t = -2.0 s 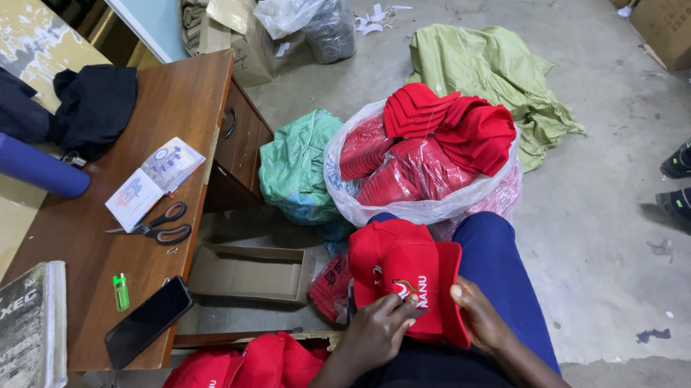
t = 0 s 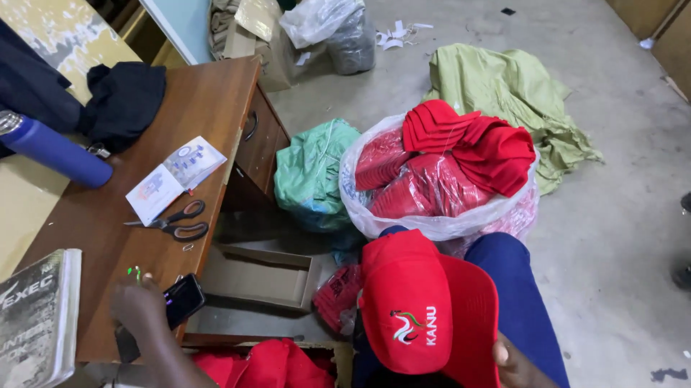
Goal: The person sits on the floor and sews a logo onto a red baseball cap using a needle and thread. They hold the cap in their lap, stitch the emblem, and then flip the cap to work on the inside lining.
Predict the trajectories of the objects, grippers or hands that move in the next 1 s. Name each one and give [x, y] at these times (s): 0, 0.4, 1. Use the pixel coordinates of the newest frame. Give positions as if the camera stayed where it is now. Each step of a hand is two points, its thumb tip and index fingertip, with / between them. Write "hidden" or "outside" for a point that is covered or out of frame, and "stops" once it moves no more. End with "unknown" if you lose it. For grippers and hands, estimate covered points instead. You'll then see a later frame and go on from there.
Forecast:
red KANU baseball cap: hidden [432, 316] [442, 299]
green lighter: [134, 275] [121, 276] [413, 334]
left hand: [147, 273]/[139, 278] [129, 288]/[115, 286] [407, 312]/[426, 298]

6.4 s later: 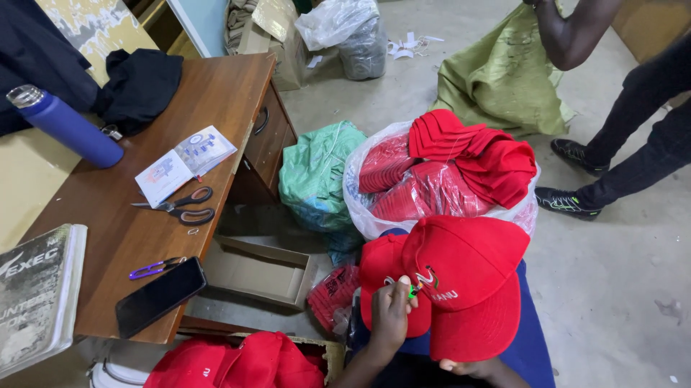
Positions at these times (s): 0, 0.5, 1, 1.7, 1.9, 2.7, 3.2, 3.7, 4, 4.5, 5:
red KANU baseball cap: hidden hidden [371, 319] [187, 363] stops
red KANU baseball cap: [384, 267] [384, 267] [384, 267] [384, 267] [384, 267] [384, 267] [393, 270] [407, 275] [412, 269] [431, 274] [429, 274]
purple thread snips: [155, 267] [155, 267] [155, 267] [155, 267] [155, 267] [155, 267] [152, 268] [119, 260] [212, 239] [349, 259] [350, 283]
green lighter: [409, 291] [395, 274] [310, 262] outside [275, 361] [172, 238] stops
left hand: [402, 277]/[416, 306] [391, 271]/[401, 284] [335, 271]/[328, 264] outside [259, 377]/[261, 376] [149, 260]/[153, 258] [133, 281]/[142, 270] [111, 275]/[114, 264] [215, 248]/[217, 236] [360, 254]/[369, 245] [357, 276]/[358, 267]

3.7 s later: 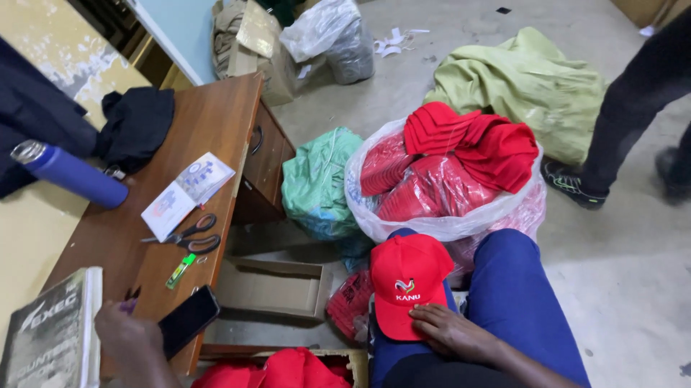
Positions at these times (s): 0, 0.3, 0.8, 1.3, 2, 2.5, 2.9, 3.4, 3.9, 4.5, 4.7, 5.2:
red KANU baseball cap: [409, 285] [409, 281] [428, 285] [430, 282] [477, 285] [455, 280] [459, 274] [487, 271] [494, 274] [504, 269] [498, 271] [486, 265]
red KANU baseball cap: hidden hidden hidden hidden [398, 261] [398, 261] [398, 261] [398, 261] [398, 261] [407, 281] [402, 279] [417, 299]
purple thread snips: [130, 302] [215, 271] [355, 270] [360, 293] [405, 309] hidden hidden hidden hidden [395, 301] [401, 319] [445, 354]
left hand: [127, 314]/[129, 304] [223, 276]/[224, 263] [368, 261]/[376, 251] [368, 284]/[368, 274] [412, 295]/[416, 280] [386, 291]/[387, 286] [388, 295]/[388, 286] [424, 307]/[420, 292] [413, 293]/[413, 271] [417, 320]/[387, 269] [413, 337]/[407, 297] [429, 349]/[426, 338]
right hand: [421, 337]/[412, 326] [441, 318]/[425, 305] [479, 295]/[471, 274] [487, 288]/[451, 280] [468, 286]/[450, 271] [460, 284]/[468, 281] [462, 291]/[466, 281] [435, 323]/[431, 285] [490, 291]/[460, 277] [527, 281]/[500, 263] [519, 274]/[493, 258] [515, 286]/[483, 267]

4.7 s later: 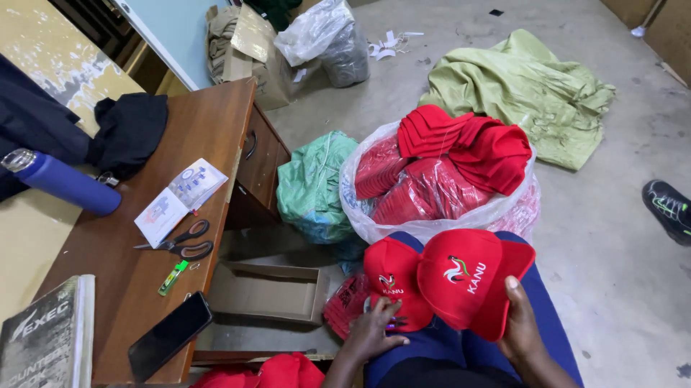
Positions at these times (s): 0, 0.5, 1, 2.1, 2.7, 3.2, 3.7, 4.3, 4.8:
red KANU baseball cap: [473, 279] [462, 276] [421, 283] [417, 288] stops
red KANU baseball cap: [395, 282] [410, 302] [422, 348] stops
purple thread snips: [393, 322] [438, 357] [387, 304] [401, 303] [399, 302] [398, 306] [386, 300] [389, 301] [398, 302]
left hand: [407, 340]/[401, 300] [424, 352]/[421, 341] [401, 315]/[387, 281] [402, 312]/[411, 292] [395, 307]/[407, 294] [398, 311]/[400, 292] [391, 305]/[394, 286] [390, 305]/[393, 286] [398, 306]/[401, 287]
right hand: [510, 277]/[484, 260] [505, 289]/[475, 270] [451, 294]/[431, 276] [441, 297]/[425, 275] [442, 301]/[426, 276] [450, 301]/[420, 283] [453, 302]/[420, 281] [452, 300]/[422, 283] [444, 307]/[418, 281]

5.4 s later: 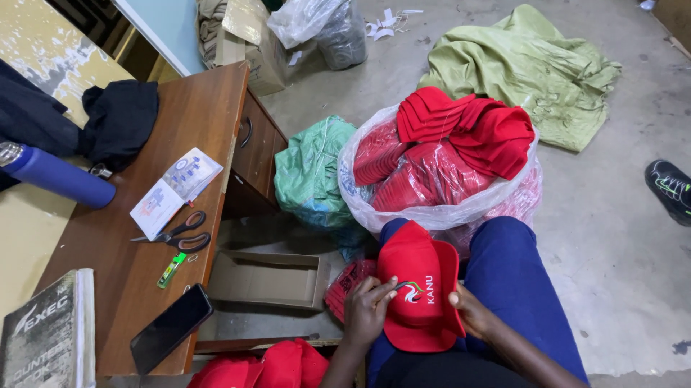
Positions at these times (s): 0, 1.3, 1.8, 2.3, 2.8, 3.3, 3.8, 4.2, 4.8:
purple thread snips: [393, 288] [406, 290] [402, 294] [403, 293] [407, 305] [407, 303] [405, 301] [407, 300] [412, 300]
left hand: [392, 293]/[395, 277] [407, 299]/[410, 282] [403, 300]/[409, 282] [409, 298]/[411, 282] [413, 310]/[414, 291] [413, 308]/[416, 289] [407, 307]/[418, 290] [407, 306]/[415, 288] [413, 306]/[416, 288]
right hand: [450, 297]/[422, 271] [440, 302]/[425, 286] [443, 299]/[421, 279] [443, 297]/[422, 278] [447, 288]/[431, 276] [448, 288]/[430, 276] [444, 285]/[430, 280] [443, 284]/[426, 278] [445, 280]/[426, 273]

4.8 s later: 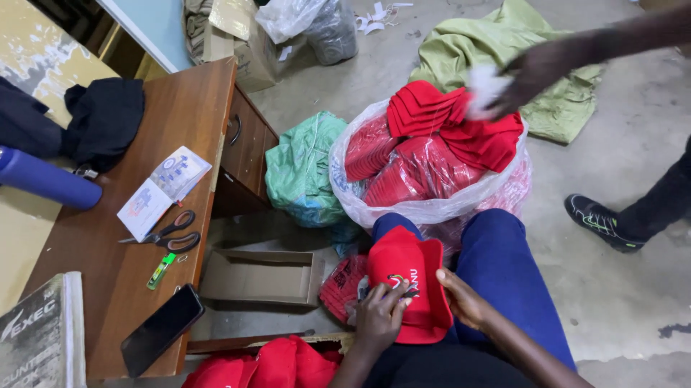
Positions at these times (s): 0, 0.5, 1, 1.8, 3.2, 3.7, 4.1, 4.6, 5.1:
red KANU baseball cap: [408, 279] [409, 279] [408, 280] [409, 281] [418, 272] [421, 281] [422, 283] [414, 284] [414, 288]
purple thread snips: [404, 293] [406, 302] [405, 301] [405, 295] [353, 182] [352, 274] hidden hidden hidden
crumpled clear plastic bag: hidden [368, 180] [368, 180] [368, 180] [367, 164] [357, 264] [362, 277] [353, 273] [358, 285]
left hand: [405, 299]/[408, 282] [409, 307]/[410, 290] [408, 308]/[411, 290] [408, 302]/[412, 289] [358, 176]/[361, 174] [363, 271]/[365, 266] [364, 285]/[372, 289] [352, 289]/[353, 276] [365, 298]/[368, 292]
right hand: [437, 273]/[418, 267] [436, 272]/[416, 270] [435, 274]/[433, 283] [436, 271]/[415, 269] [460, 289]/[435, 287] [462, 263]/[436, 265] [464, 266]/[437, 268] [451, 274]/[427, 270] [450, 276]/[425, 273]

